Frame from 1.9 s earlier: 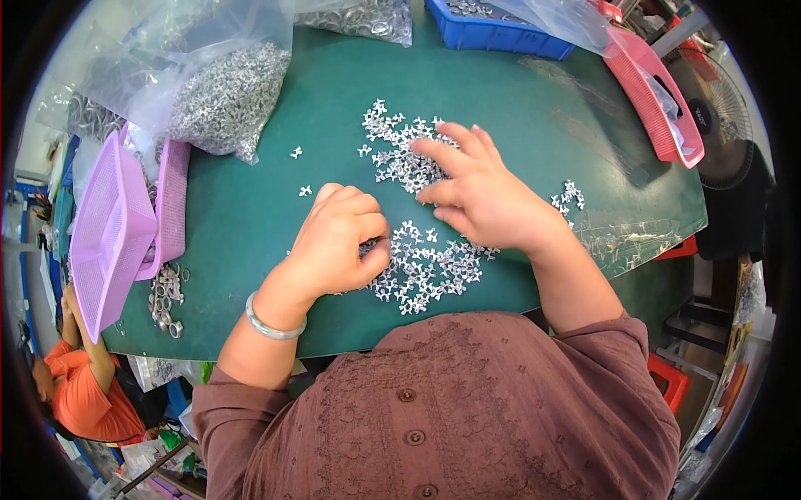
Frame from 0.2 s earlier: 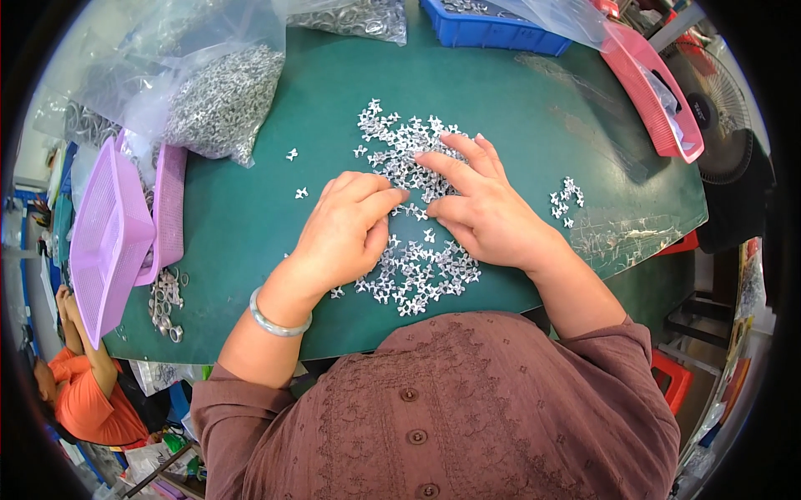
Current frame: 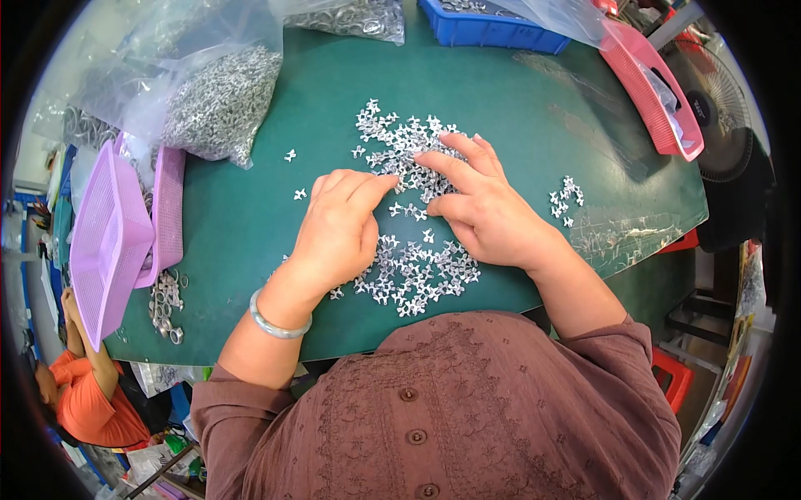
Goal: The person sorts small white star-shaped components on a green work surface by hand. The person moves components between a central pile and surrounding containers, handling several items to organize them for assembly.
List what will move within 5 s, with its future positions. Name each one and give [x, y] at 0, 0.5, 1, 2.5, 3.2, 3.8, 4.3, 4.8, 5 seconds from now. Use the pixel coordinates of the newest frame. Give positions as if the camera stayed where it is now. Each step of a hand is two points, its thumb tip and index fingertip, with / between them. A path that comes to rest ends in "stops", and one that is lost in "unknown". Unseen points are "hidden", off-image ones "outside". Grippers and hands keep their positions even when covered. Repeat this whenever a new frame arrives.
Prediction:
left hand: [363, 210]/[396, 184] [367, 222]/[400, 208] [386, 233]/[408, 228] [400, 232]/[421, 223] [404, 224]/[409, 214] [400, 227]/[405, 216] [400, 231]/[415, 219] [404, 202]/[406, 199] [403, 203]/[406, 202]
right hand: [451, 215]/[437, 211] [455, 215]/[438, 216] [465, 215]/[445, 218] [467, 203]/[447, 203] [450, 213]/[441, 209] [441, 213]/[444, 209] stops

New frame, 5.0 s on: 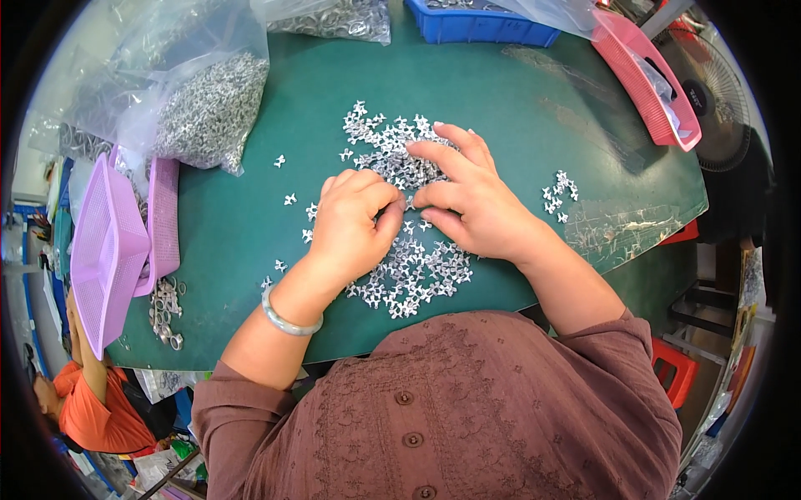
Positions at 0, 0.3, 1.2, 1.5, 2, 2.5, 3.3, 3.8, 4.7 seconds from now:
small white star-shaped component: [409, 204] [420, 201] [417, 207] [416, 211] [412, 229] [415, 225] hidden hidden hidden
left hand: [393, 205]/[396, 203] [406, 207]/[407, 197] [405, 212]/[401, 206] [404, 213]/[400, 210] [404, 237]/[407, 220] [397, 228]/[405, 219] [388, 218]/[393, 214] [403, 244]/[423, 231] [410, 226]/[429, 215]
right hand: [427, 214]/[423, 205] [426, 210]/[424, 195] [424, 208]/[424, 199] [426, 210]/[425, 202] [440, 211]/[435, 207] [425, 223]/[424, 218] [441, 187]/[435, 184] [467, 224]/[449, 214] [467, 218]/[464, 214]

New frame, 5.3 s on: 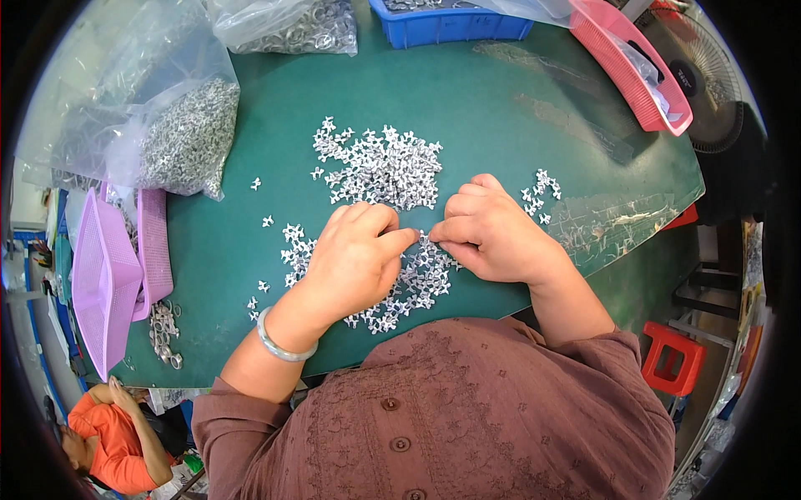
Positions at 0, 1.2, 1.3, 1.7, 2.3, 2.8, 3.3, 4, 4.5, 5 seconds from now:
small white star-shaped component: hidden [421, 224] [422, 222] [425, 227] [428, 231] [429, 244] hidden hidden hidden hidden
left hand: [388, 246]/[413, 237] [373, 231]/[396, 212] [372, 231]/[394, 215] [361, 233]/[381, 224] [361, 235]/[379, 230] [362, 236]/[381, 230] [369, 234]/[390, 219] [375, 245]/[405, 235] [368, 237]/[389, 225] [364, 232]/[382, 222]
right hand: [444, 245]/[438, 242] [443, 224]/[426, 215] [443, 222]/[423, 215] [445, 223]/[431, 221] [455, 213]/[433, 208] [452, 233]/[430, 233] [447, 229]/[428, 225] [447, 217]/[429, 214] [449, 224]/[426, 220] [446, 232]/[416, 229]

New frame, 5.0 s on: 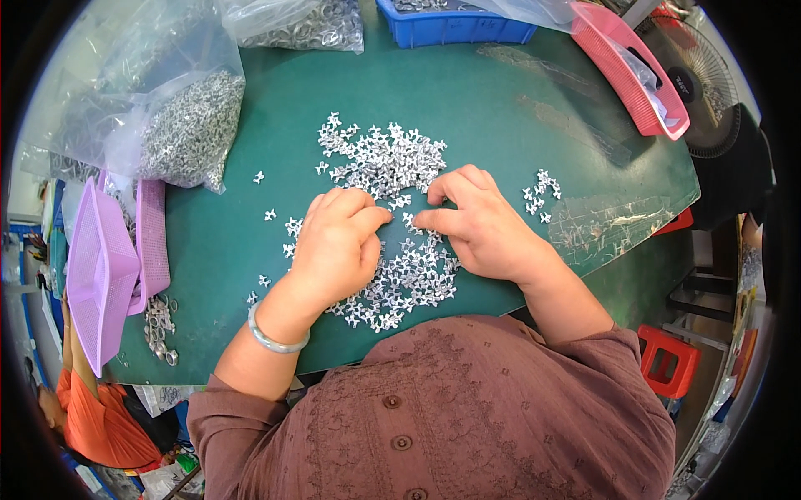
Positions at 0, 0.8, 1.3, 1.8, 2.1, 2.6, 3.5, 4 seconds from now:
left hand: [366, 228]/[385, 218] [357, 227]/[384, 208] [378, 245]/[409, 231] [379, 236]/[413, 216] [381, 234]/[412, 211] [387, 247]/[415, 239] [372, 230]/[402, 211] [370, 231]/[401, 214]
right hand: [448, 230]/[419, 226] [449, 224]/[417, 213] [460, 213]/[433, 205] [466, 208]/[437, 205] [461, 221]/[437, 218] [461, 215]/[433, 208] [469, 200]/[442, 188] [463, 211]/[438, 198]

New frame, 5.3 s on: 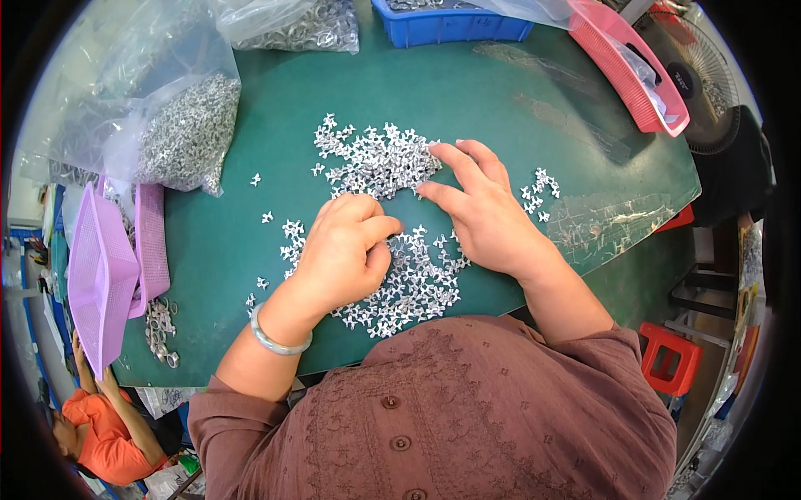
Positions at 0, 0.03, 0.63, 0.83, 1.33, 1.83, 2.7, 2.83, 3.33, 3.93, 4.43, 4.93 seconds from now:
small white star-shaped component: [417, 191] [417, 191] [416, 203] [416, 207] hidden hidden hidden hidden hidden hidden hidden hidden
left hand: [378, 238]/[392, 231] [378, 240]/[393, 233] [386, 226]/[404, 213] [385, 229]/[399, 216] [385, 231]/[398, 225] [380, 232]/[402, 221] [375, 233]/[391, 228] [375, 230]/[391, 223] [398, 254]/[422, 239] [379, 225]/[400, 201] [394, 225]/[413, 206] [390, 227]/[409, 208]

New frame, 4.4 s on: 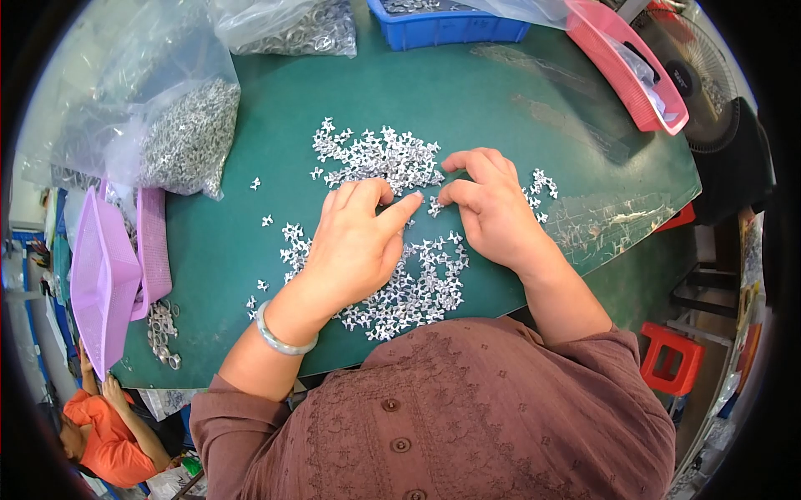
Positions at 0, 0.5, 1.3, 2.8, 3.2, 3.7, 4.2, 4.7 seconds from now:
left hand: [392, 227]/[411, 208] [388, 229]/[407, 210] [398, 229]/[418, 212] [401, 235]/[418, 217] [400, 236]/[416, 219] [409, 247]/[426, 223] [403, 241]/[421, 225] [396, 231]/[416, 212]
right hand: [461, 201]/[446, 198] [442, 206]/[442, 199] [472, 192]/[456, 188] [468, 184]/[450, 181] [462, 194]/[440, 188] [450, 198]/[430, 196] [445, 194]/[440, 188] [444, 196]/[433, 189]

